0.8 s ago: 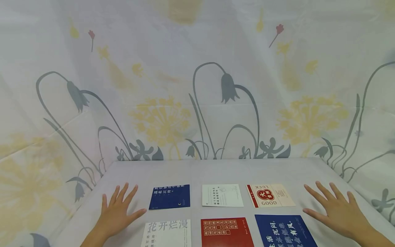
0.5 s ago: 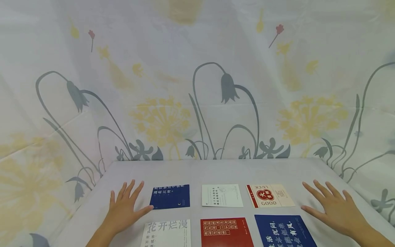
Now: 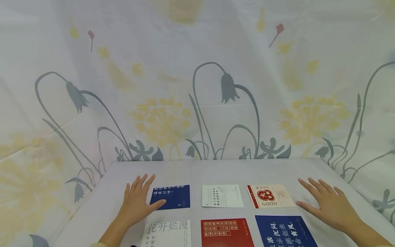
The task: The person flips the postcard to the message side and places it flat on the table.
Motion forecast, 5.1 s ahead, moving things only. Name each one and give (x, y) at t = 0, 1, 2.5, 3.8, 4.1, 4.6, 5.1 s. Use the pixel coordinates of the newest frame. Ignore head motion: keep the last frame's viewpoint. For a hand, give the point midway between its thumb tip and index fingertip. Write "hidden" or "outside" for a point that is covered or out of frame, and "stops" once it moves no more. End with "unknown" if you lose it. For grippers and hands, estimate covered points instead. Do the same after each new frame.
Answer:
left hand: (163, 187) (185, 180) (227, 183) (253, 189) (257, 193) (260, 198) (258, 198)
right hand: (297, 189) (285, 184) (278, 183) (275, 187) (276, 191) (278, 195) (279, 197)

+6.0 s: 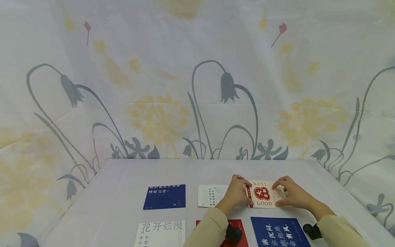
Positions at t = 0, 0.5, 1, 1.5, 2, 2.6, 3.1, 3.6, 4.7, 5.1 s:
cream and red GOOD LUCK postcard: (267, 194) (265, 189) (267, 186) (267, 182) (269, 182) (269, 186) (267, 188) (266, 191) (265, 195) (265, 195)
left hand: (254, 193) (250, 187) (247, 182) (247, 183) (247, 183) (246, 183) (245, 183) (245, 187) (244, 188) (242, 188)
right hand: (274, 196) (278, 189) (285, 182) (286, 184) (291, 179) (289, 182) (287, 184) (287, 189) stops

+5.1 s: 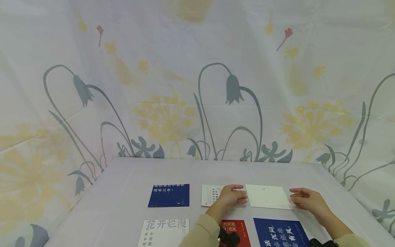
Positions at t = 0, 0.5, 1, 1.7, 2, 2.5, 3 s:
left hand: (245, 189) (247, 192) (249, 199) (255, 212) (261, 224) (265, 235) (265, 236)
right hand: (292, 193) (294, 197) (295, 206) (295, 217) (295, 225) (295, 236) (295, 237)

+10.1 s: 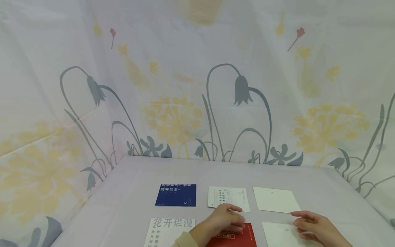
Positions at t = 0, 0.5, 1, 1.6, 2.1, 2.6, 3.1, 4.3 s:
left hand: (245, 215) (236, 210) (229, 205) (223, 199) (213, 190) (205, 186) (206, 187) (213, 199)
right hand: (292, 218) (279, 212) (268, 206) (258, 199) (251, 193) (250, 190) (249, 190) (241, 202)

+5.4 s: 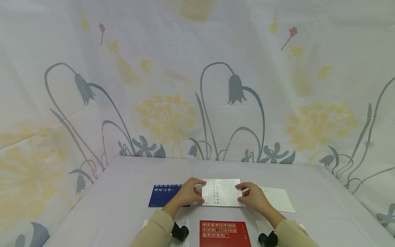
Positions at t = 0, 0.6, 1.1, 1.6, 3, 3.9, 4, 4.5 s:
white postcard with small dark text: (222, 193) (222, 186) (222, 182) (221, 180) (221, 182) (219, 186) stops
left hand: (207, 192) (205, 184) (204, 180) (202, 178) (202, 181) (200, 182) (200, 182) (201, 185)
right hand: (239, 193) (241, 186) (242, 181) (242, 180) (243, 181) (241, 185) stops

